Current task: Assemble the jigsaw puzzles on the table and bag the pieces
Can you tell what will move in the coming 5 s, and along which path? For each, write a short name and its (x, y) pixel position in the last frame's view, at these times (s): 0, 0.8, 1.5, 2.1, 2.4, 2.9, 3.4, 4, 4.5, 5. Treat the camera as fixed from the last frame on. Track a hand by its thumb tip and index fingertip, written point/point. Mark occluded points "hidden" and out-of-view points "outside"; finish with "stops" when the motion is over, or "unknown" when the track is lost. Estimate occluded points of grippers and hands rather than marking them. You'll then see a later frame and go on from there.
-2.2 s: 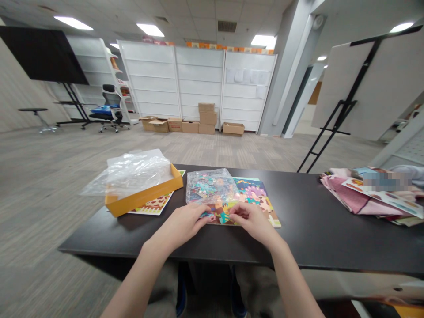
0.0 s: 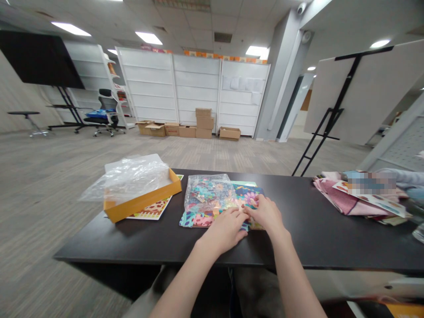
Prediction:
pink coral puzzle section: (251, 201) (252, 206) (252, 207) (251, 205) (252, 204) (253, 202) (249, 202) (241, 206) (240, 204) (250, 208)
left hand: (246, 234)/(251, 223) (241, 236)/(241, 221) (244, 235)/(243, 221) (244, 236)/(244, 220) (244, 236)/(245, 219) (244, 235)/(244, 220) (244, 234)/(245, 214) (244, 203)/(238, 202) (244, 200)/(234, 198) (243, 211)/(241, 205)
right hand: (247, 206)/(255, 203) (256, 216)/(258, 211) (252, 216)/(253, 209) (253, 212)/(254, 209) (257, 204)/(257, 211) (262, 199)/(259, 204) (256, 211)/(255, 207) (253, 220)/(250, 214) (248, 212)/(251, 212) (265, 203)/(267, 201)

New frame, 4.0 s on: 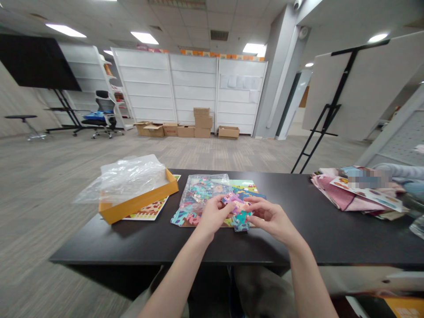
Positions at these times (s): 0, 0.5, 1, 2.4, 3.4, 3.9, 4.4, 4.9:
pink coral puzzle section: (237, 205) (236, 202) (246, 206) (248, 207) hidden hidden hidden hidden
dark blue puzzle section: (254, 196) (254, 196) hidden (256, 197) (253, 197) (252, 197) (252, 206) (248, 205)
purple puzzle piece: hidden hidden hidden hidden (261, 204) (266, 206) (267, 213) (248, 220)
left hand: (240, 201)/(235, 201) (240, 199)/(230, 197) (239, 209)/(237, 204) (245, 232)/(243, 212) (245, 233)/(243, 216) (245, 232)/(243, 216) (246, 236)/(246, 216) (244, 230)/(240, 204)
right hand: (248, 219)/(246, 212) (243, 210)/(247, 211) (261, 201)/(263, 199) (259, 202)/(265, 200) (263, 203)/(266, 200) (266, 203)/(268, 199) (267, 208)/(265, 206) (248, 213)/(254, 215)

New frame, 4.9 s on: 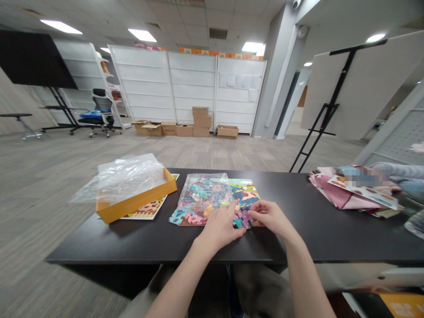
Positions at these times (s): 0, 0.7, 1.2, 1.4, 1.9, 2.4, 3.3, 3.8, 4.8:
dark blue puzzle section: (246, 204) (247, 202) hidden hidden hidden hidden (265, 205) (254, 207) (247, 211)
purple puzzle piece: (246, 218) (242, 217) (244, 207) (239, 209) (221, 201) hidden hidden hidden hidden
left hand: (242, 228)/(238, 203) (240, 223)/(242, 210) (214, 211)/(215, 199) (205, 201)/(206, 205) (216, 194)/(217, 195) (215, 195)/(218, 196) (213, 199)/(216, 200) (232, 211)/(232, 200) (247, 221)/(242, 211)
right hand: (246, 212)/(253, 213) (243, 213)/(245, 214) (248, 204)/(253, 201) (242, 206)/(246, 204) (220, 198)/(224, 198) (237, 199)/(234, 203) (273, 201)/(274, 200) (261, 201)/(263, 202) (251, 206)/(251, 207)

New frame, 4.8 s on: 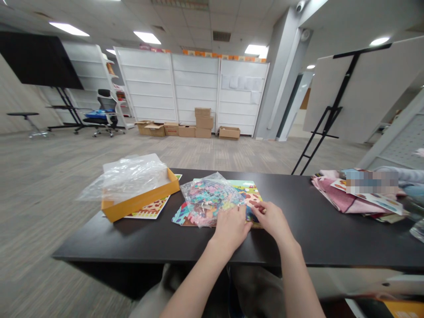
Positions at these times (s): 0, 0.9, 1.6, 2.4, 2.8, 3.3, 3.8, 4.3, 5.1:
clear plastic bag of puzzle pieces: (211, 199) (211, 199) (210, 198) (214, 193) (214, 193) (231, 193) (289, 205) (291, 206) (297, 209)
dark blue puzzle section: (249, 213) (249, 212) (248, 214) (243, 201) (238, 199) (254, 191) (317, 214) hidden hidden
teal leaf-pattern puzzle piece: (180, 216) (180, 216) (180, 216) hidden hidden hidden hidden hidden (196, 222)
left hand: (249, 222)/(244, 212) (245, 219)/(245, 212) (241, 216)/(242, 211) (212, 217)/(210, 199) (209, 221)/(212, 204) (210, 220)/(211, 201) (211, 217)/(206, 206) (209, 214)/(204, 206) (198, 236)/(202, 215)
right hand: (254, 208)/(253, 209) (249, 214)/(249, 215) (252, 212)/(250, 208) (245, 198)/(245, 201) (239, 197)/(239, 201) (257, 186)/(256, 190) (322, 211)/(319, 212) unknown

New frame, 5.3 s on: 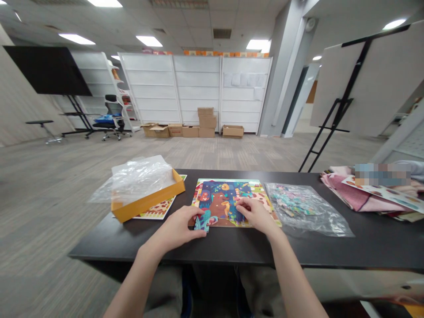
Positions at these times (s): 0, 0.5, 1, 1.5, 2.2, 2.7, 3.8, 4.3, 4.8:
teal leaf-pattern puzzle piece: (202, 223) (203, 221) (203, 224) (203, 224) (222, 220) (235, 219) stops
left hand: (204, 233)/(205, 215) (204, 230)/(206, 216) (204, 235)/(208, 215) (206, 235)/(209, 216) (222, 229)/(227, 211) (239, 231)/(242, 210) (203, 217)/(203, 211) (201, 216)/(203, 208) (208, 217)/(202, 206)

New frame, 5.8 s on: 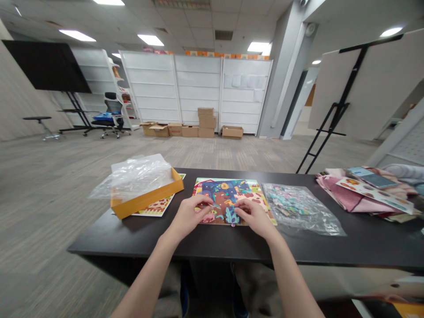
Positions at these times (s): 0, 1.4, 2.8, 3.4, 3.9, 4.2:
teal leaf-pattern puzzle piece: (231, 216) (229, 201) hidden hidden hidden hidden
red and teal puzzle piece: (208, 213) (222, 201) (216, 202) stops
orange seahorse puzzle section: hidden hidden (231, 208) (235, 208) (237, 205) (242, 202)
left hand: (213, 208)/(214, 207) (228, 197)/(223, 185) (220, 199)/(214, 191) stops
right hand: (234, 209)/(235, 209) (235, 196)/(232, 195) (234, 208)/(239, 209) (238, 207)/(240, 206) (242, 202)/(242, 204) (249, 199)/(249, 205)

